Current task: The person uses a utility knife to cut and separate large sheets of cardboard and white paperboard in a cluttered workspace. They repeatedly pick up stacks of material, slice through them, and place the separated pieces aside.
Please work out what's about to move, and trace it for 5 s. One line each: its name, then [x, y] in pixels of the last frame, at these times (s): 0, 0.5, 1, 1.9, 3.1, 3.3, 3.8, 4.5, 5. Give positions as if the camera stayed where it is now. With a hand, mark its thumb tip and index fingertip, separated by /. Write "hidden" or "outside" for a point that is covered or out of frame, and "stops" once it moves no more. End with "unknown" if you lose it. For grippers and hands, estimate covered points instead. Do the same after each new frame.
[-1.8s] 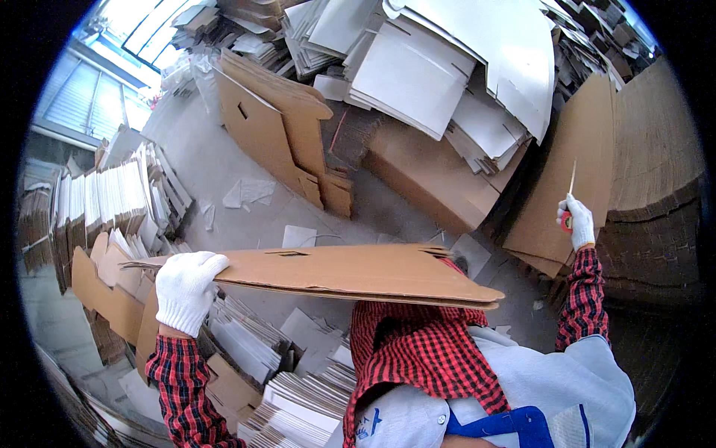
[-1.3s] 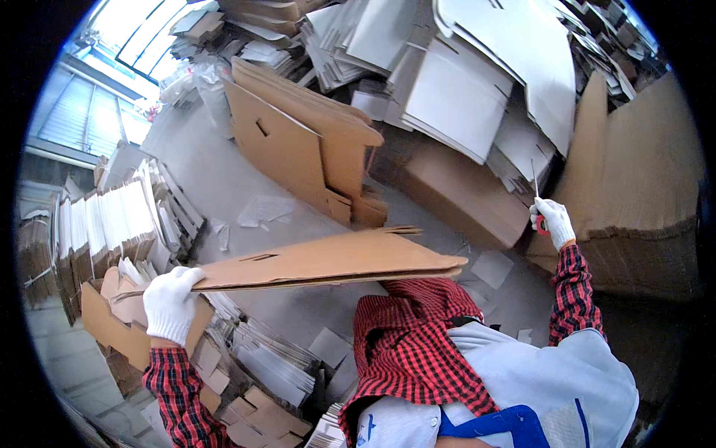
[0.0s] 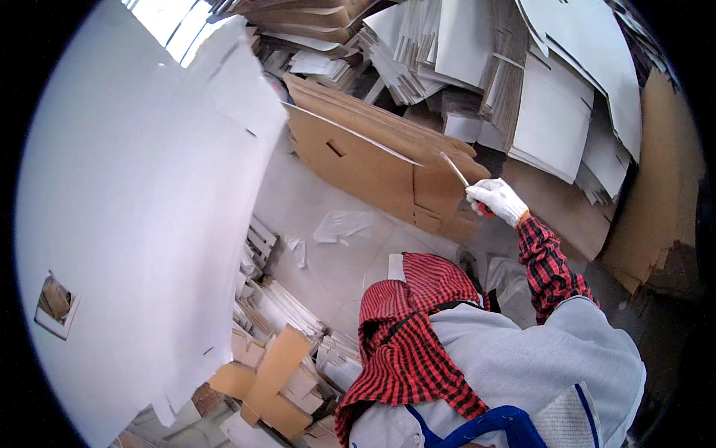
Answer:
red tape measure: [483, 207] [505, 219] [542, 268] [506, 276] [445, 257] [445, 258] [478, 277] [588, 220] [587, 213]
brown and white die-cut cardboard sheet: [260, 245] [260, 260] [295, 228] [375, 172] [364, 169] [365, 163] [364, 135] stops
white and brown die-cut cardboard sheet: [587, 56] [587, 56] [587, 56] [587, 56] [587, 56] [587, 56] [587, 56] [582, 40] [583, 47]
right hand: [468, 188]/[472, 203] [495, 205]/[501, 216] [540, 255]/[539, 265] [502, 261]/[506, 268] [445, 243]/[450, 244] [446, 249]/[453, 247] [480, 263]/[484, 259] [592, 209]/[585, 213] [591, 200]/[584, 206]

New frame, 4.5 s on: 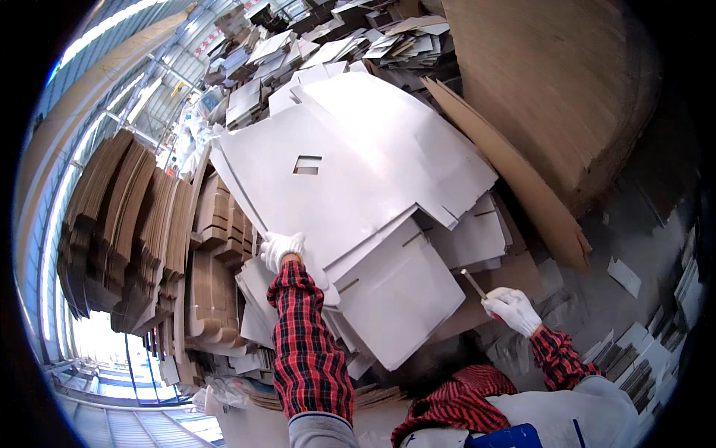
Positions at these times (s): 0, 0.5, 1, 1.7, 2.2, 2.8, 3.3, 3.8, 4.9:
red tape measure: [493, 311] [488, 304] [455, 232] [432, 224] [505, 331] [543, 385] [630, 341] [624, 311] [618, 273]
white and brown die-cut cardboard sheet: [347, 162] [355, 158] [361, 167] [377, 168] [398, 231] [456, 249] [544, 233] [548, 235] [548, 221]
left hand: [301, 238]/[269, 238] [305, 226]/[274, 224] [313, 213]/[288, 224] [350, 225]/[348, 234] [382, 316]/[383, 302] [446, 309]/[439, 282] [557, 216]/[513, 189] [571, 224]/[549, 199] [574, 223]/[561, 190]
right hand: [487, 303]/[487, 308] [481, 295]/[482, 301] [450, 223]/[450, 224] [424, 206]/[421, 211] [496, 321]/[495, 326] [552, 357]/[539, 372] [647, 308]/[633, 328] [630, 280]/[623, 297] [611, 258]/[612, 261]

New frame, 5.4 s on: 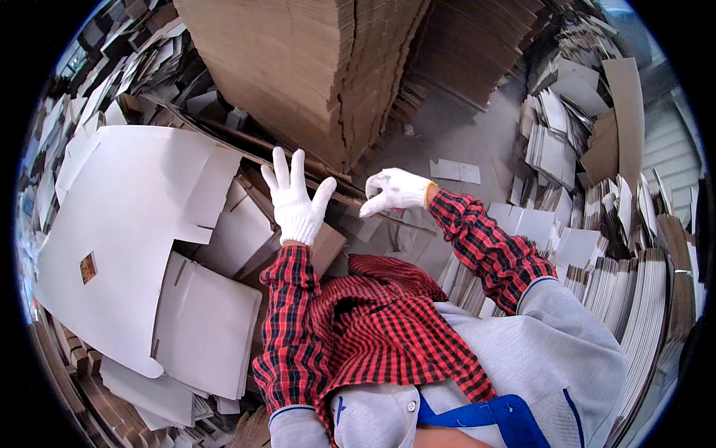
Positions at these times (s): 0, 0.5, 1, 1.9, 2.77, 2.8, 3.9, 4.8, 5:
red tape measure: [410, 195] [402, 199] [406, 179] [415, 139] [319, 141] [318, 142] [314, 157] [309, 185] [311, 180]
white and brown die-cut cardboard sheet: [302, 188] [294, 190] [294, 196] [314, 153] [280, 164] [278, 165] [277, 180] [285, 184] [285, 184]
brown die-cut cardboard sheet: hidden [305, 174] [298, 153] [338, 75] [279, 97] stops
left hand: [331, 182]/[299, 152] [326, 193]/[270, 170] [261, 180]/[254, 189] [288, 136]/[291, 134] [302, 163]/[296, 162] [303, 162]/[297, 163] [283, 176]/[284, 178] [290, 184]/[266, 169] [298, 194]/[268, 171]
right hand: [362, 215]/[378, 202] [373, 199]/[386, 190] [382, 168]/[399, 162] [391, 128]/[389, 131] [311, 154]/[295, 150] [311, 154]/[293, 150] [314, 157]/[317, 159] [310, 180]/[310, 174] [312, 177]/[312, 170]

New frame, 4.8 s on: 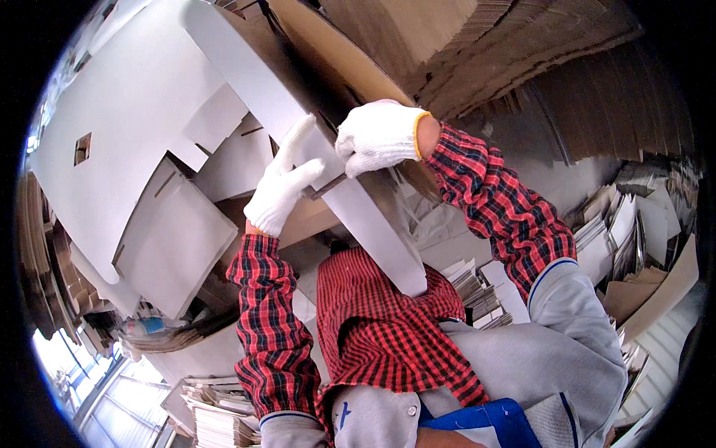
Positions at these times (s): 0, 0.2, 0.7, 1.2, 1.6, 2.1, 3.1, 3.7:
red tape measure: [348, 174] [354, 167] [362, 159] [358, 160] [354, 159] [357, 155] [385, 101] [401, 88]
white and brown die-cut cardboard sheet: [319, 157] [319, 156] [322, 153] [318, 148] [313, 151] [311, 145] [312, 129] [258, 276]
left hand: [323, 166]/[307, 121] [327, 184]/[308, 126] [327, 186]/[310, 130] [324, 180]/[303, 130] [314, 173]/[301, 131] [312, 163]/[304, 126] [334, 148]/[321, 115] [266, 297]/[241, 266]
right hand: [351, 170]/[357, 158] [356, 167]/[362, 153] [368, 158]/[368, 148] [367, 160]/[366, 147] [365, 158]/[362, 147] [364, 156]/[365, 143] [359, 83]/[361, 89] [377, 54]/[369, 68]

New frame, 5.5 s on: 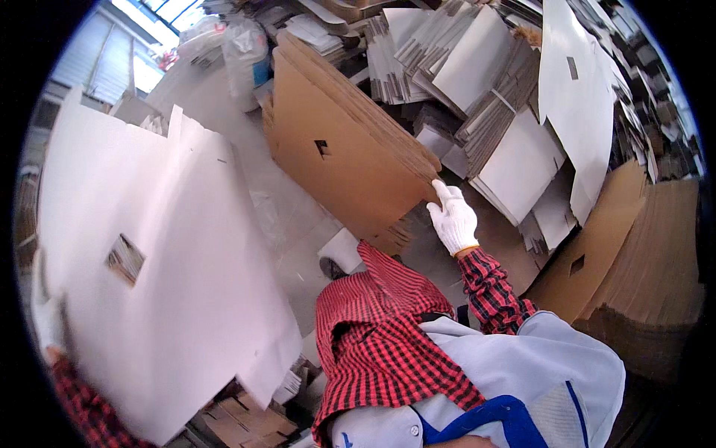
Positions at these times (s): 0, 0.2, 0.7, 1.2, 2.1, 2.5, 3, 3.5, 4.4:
red tape measure: hidden hidden hidden hidden hidden hidden hidden [352, 219] [290, 183]
brown and white die-cut cardboard sheet: [341, 162] [341, 162] [341, 162] [341, 162] [312, 182] [315, 167] [319, 175] [305, 205] [299, 200]
white and brown die-cut cardboard sheet: [168, 269] [196, 221] [275, 187] [296, 188] [289, 187] [280, 202] [267, 228] stops
left hand: [51, 292]/[32, 244] [127, 232]/[117, 189] [263, 166]/[250, 140] [296, 173]/[278, 139] [295, 187]/[282, 154] [240, 206]/[240, 202] [307, 125]/[307, 155] [276, 170]/[284, 166] [275, 192]/[286, 180]
right hand: [431, 205]/[436, 183] [430, 206]/[436, 184] [428, 210]/[437, 203] [385, 253]/[388, 248] [335, 217]/[350, 210] [359, 188]/[366, 191] [355, 204]/[362, 209] [342, 212]/[356, 194] [299, 188]/[272, 158]

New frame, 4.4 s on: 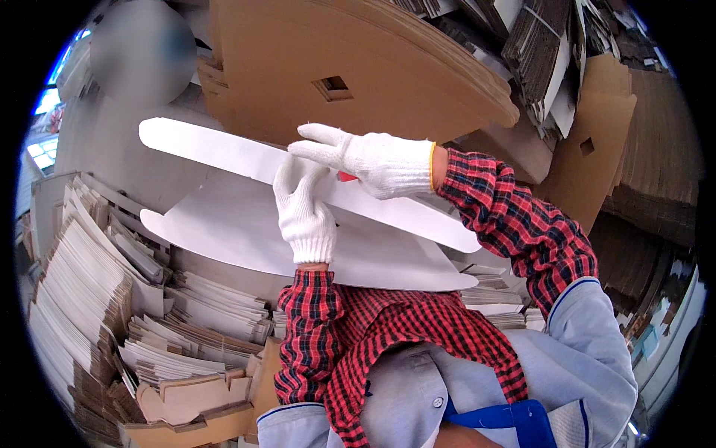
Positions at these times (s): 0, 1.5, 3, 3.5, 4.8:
red tape measure: [348, 175] [349, 191] [347, 165] [407, 96] [421, 164]
brown and white die-cut cardboard sheet: [308, 177] [319, 195] [320, 191] [319, 181] [318, 244]
brown and white die-cut cardboard sheet: [341, 84] [341, 84] [341, 84] [341, 84] [305, 181]
left hand: [310, 192]/[319, 168] [271, 191]/[295, 188] [331, 208]/[311, 182] [307, 174]/[295, 155] [291, 175]/[281, 165]
right hand: [363, 176]/[297, 149] [353, 184]/[362, 171] [358, 160]/[347, 158] [391, 101]/[394, 92] [407, 178]/[403, 171]

